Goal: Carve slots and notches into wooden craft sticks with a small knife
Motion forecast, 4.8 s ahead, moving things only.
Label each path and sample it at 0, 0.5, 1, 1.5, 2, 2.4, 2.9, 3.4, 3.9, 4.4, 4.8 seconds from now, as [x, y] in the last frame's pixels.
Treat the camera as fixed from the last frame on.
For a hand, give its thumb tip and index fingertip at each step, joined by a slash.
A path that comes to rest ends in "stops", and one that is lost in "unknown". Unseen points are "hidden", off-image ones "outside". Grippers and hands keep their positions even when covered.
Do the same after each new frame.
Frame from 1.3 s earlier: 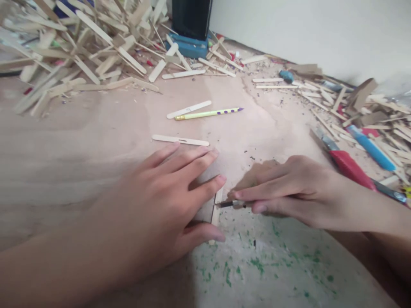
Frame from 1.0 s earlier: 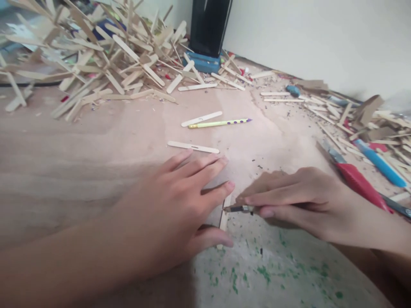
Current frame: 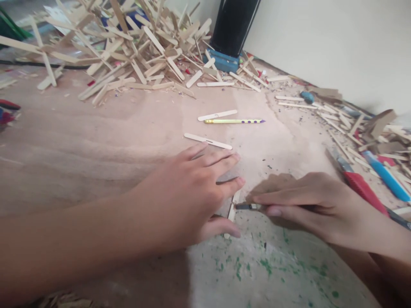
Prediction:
small craft knife with olive handle: [261, 207] [262, 216] [264, 210] [260, 213] [270, 211] [262, 211] [260, 208] [262, 206] [262, 203] [266, 201] [260, 202]
wooden craft stick: [233, 210] [233, 209] [233, 208] [230, 210] [231, 209] [232, 208] [231, 211] [231, 209] [230, 199] [241, 204] [239, 205]
left hand: [239, 230]/[238, 184] [239, 230]/[237, 185] [238, 231]/[237, 184] [238, 232]/[237, 184] [238, 232]/[237, 183] [236, 232]/[236, 185] [239, 233]/[236, 185] [236, 232]/[238, 184] [220, 186]/[217, 185] [212, 180]/[214, 201] [206, 178]/[214, 200]
right hand: [265, 219]/[246, 210] [266, 222]/[244, 215] [266, 218]/[244, 213] [264, 221]/[242, 213] [268, 218]/[250, 213] [262, 220]/[243, 213] [260, 219]/[242, 212] [264, 214]/[246, 208] [262, 211]/[245, 204] [268, 206]/[250, 201] [265, 205]/[242, 202]

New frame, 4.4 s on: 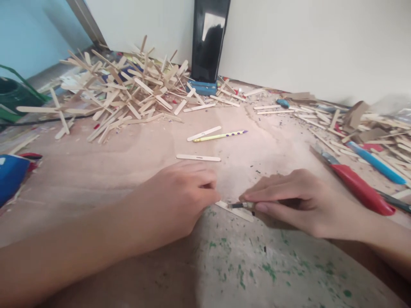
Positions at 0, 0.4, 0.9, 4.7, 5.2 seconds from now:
small craft knife with olive handle: [254, 204] [249, 206] [248, 207] [269, 192] [264, 195]
wooden craft stick: [232, 210] [231, 212] [231, 211] [230, 216] [234, 219]
right hand: [256, 209]/[241, 206] [253, 208]/[233, 208] [253, 212]/[235, 209] [260, 193]/[244, 189] [265, 192]/[248, 186]

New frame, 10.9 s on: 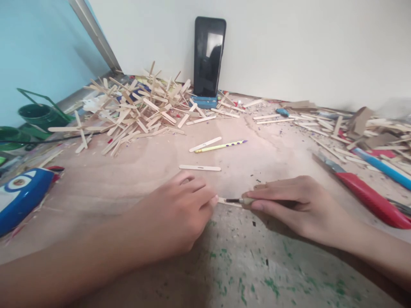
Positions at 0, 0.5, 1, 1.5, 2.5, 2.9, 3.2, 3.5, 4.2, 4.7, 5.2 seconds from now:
small craft knife with olive handle: [258, 202] [258, 202] [260, 203] [267, 199] [287, 174] [238, 165] [229, 174] [227, 174] [225, 169] [226, 176] [225, 173]
wooden craft stick: [229, 202] [229, 202] [229, 203] [231, 203] [227, 206] [220, 206] [218, 209] stops
left hand: [206, 205]/[210, 209] [207, 207]/[207, 210] [207, 205]/[210, 209] [207, 206]/[209, 209] [207, 196]/[210, 206] [209, 190]/[210, 195] [207, 190]/[213, 198] [206, 193]/[212, 200] [207, 190]/[210, 196] [208, 191]/[211, 196] unknown
right hand: [249, 203]/[241, 203] [250, 204]/[242, 204] [251, 204]/[244, 206] [262, 200]/[250, 198] [257, 179]/[264, 189] [216, 169]/[226, 185] [212, 179]/[224, 189] [213, 176]/[224, 185] [214, 172]/[222, 186] [206, 185]/[221, 192] [209, 177]/[222, 189]

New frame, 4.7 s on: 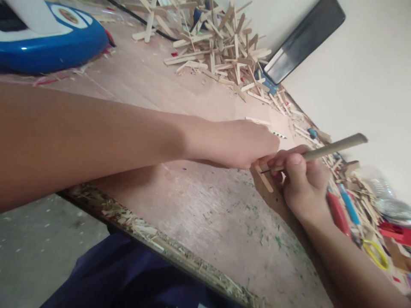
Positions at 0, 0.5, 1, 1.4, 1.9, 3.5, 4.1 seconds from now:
small craft knife with olive handle: [313, 154] [311, 151] [331, 155] [335, 188] [359, 208] hidden [328, 230]
wooden craft stick: [263, 177] [265, 178] [266, 179] [266, 186] [262, 187] [265, 225] [282, 230]
right hand: [291, 152]/[275, 166] [299, 148]/[278, 164] [314, 148]/[289, 165] [301, 174]/[296, 174] [340, 199]/[318, 189] unknown

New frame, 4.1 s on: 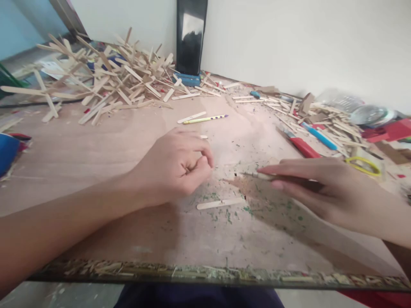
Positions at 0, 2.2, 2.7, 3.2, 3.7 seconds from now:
small craft knife with olive handle: [273, 178] [257, 210] [257, 206] [256, 201] [254, 200]
left hand: [211, 161]/[190, 185] [209, 176]/[212, 186] [222, 207]/[211, 193] [231, 224]/[210, 191] [235, 225]/[217, 189]
right hand: [273, 182]/[256, 176] [253, 213]/[233, 214] [254, 205]/[240, 212] [253, 204]/[249, 210] [256, 199]/[238, 202]

